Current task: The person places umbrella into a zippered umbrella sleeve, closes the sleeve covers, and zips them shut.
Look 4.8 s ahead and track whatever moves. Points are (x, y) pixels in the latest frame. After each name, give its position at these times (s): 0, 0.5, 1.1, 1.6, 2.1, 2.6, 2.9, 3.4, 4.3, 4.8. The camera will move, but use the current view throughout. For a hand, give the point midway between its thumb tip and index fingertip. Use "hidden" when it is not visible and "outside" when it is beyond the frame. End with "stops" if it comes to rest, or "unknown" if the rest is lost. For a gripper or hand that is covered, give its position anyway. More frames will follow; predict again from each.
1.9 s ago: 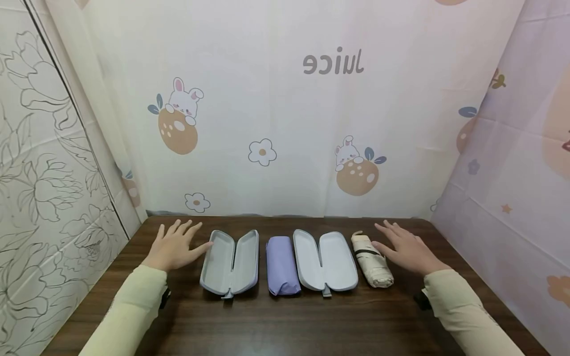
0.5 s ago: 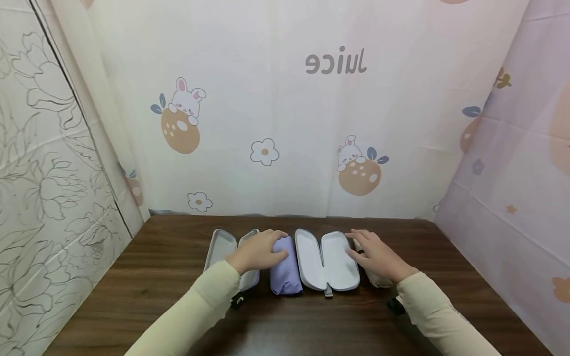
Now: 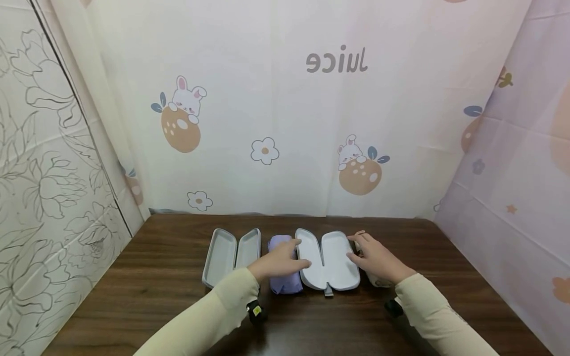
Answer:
cream folded umbrella: (375, 261) (375, 261) (375, 261) (375, 261) (375, 261) (375, 261) (375, 261) (374, 261) (371, 258) (374, 250)
left hand: (314, 253) (314, 252) (325, 252) stops
right hand: (357, 248) (356, 256) (358, 259) (357, 259) (358, 256) (380, 248) (387, 253) (387, 255) (381, 259) (385, 248)

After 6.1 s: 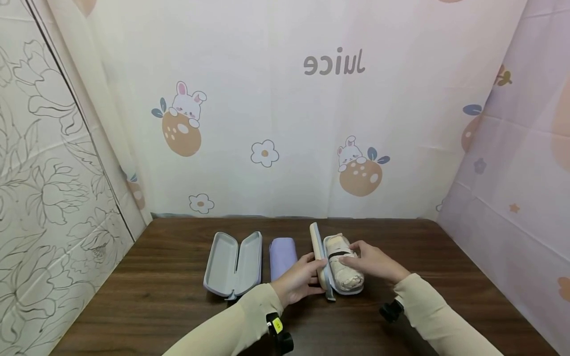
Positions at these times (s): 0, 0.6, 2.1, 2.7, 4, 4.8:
cream zippered umbrella case: (334, 263) (335, 262) (343, 260) (343, 262) (344, 261) (346, 252)
left hand: (330, 258) (331, 258) (352, 265) (356, 272) (347, 272) (342, 261)

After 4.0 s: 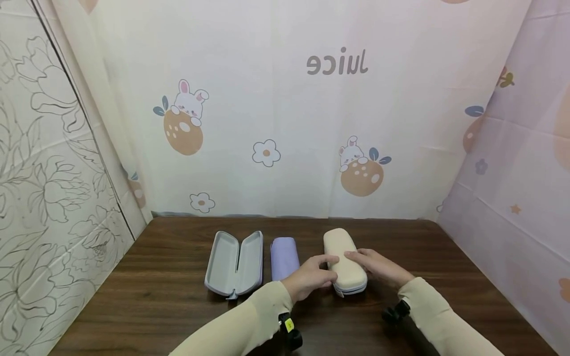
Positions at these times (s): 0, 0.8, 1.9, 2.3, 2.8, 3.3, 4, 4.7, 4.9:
cream zippered umbrella case: (345, 261) (347, 253) (338, 263) (335, 257) (323, 243) (315, 238) (311, 235) stops
left hand: (348, 272) (343, 262) (339, 259) (335, 256) (323, 240) (318, 236) (314, 233) (324, 244) (325, 247)
right hand: (357, 256) (358, 245) (349, 249) (348, 242) (353, 236) (336, 249) (330, 240) (326, 240) (325, 239)

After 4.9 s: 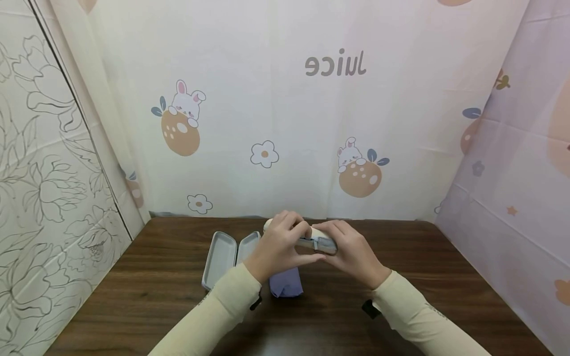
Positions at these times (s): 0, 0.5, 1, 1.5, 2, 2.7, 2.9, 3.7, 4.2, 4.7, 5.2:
cream zippered umbrella case: (307, 237) (307, 236) (305, 234) (306, 233) (305, 233) (306, 231) (306, 230) (305, 227) (311, 226) stops
left hand: (324, 250) (319, 245) (316, 242) (316, 242) (315, 241) (315, 240) (315, 240) (313, 238) (305, 234) stops
right hand: (324, 242) (323, 241) (322, 239) (322, 239) (322, 237) (323, 235) (323, 234) (324, 233) (329, 231) stops

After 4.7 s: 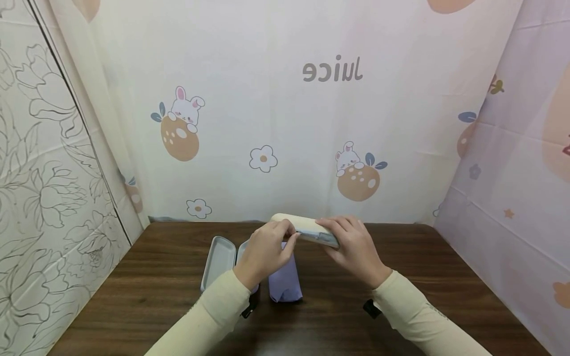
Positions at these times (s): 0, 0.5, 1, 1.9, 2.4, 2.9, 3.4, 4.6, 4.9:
left hand: (304, 239) (302, 237) (298, 235) (292, 230) (286, 227) (284, 226) (282, 225) (278, 223) (278, 221)

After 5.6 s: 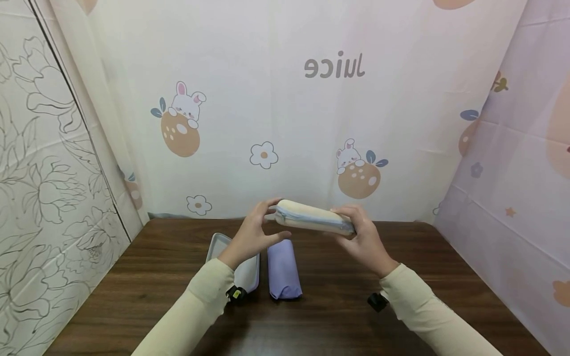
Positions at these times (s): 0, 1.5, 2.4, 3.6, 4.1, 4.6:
left hand: (296, 217) (312, 230) (314, 229) (323, 230) (319, 232) (319, 228)
right hand: (341, 224) (323, 229) (322, 226) (328, 221) stops

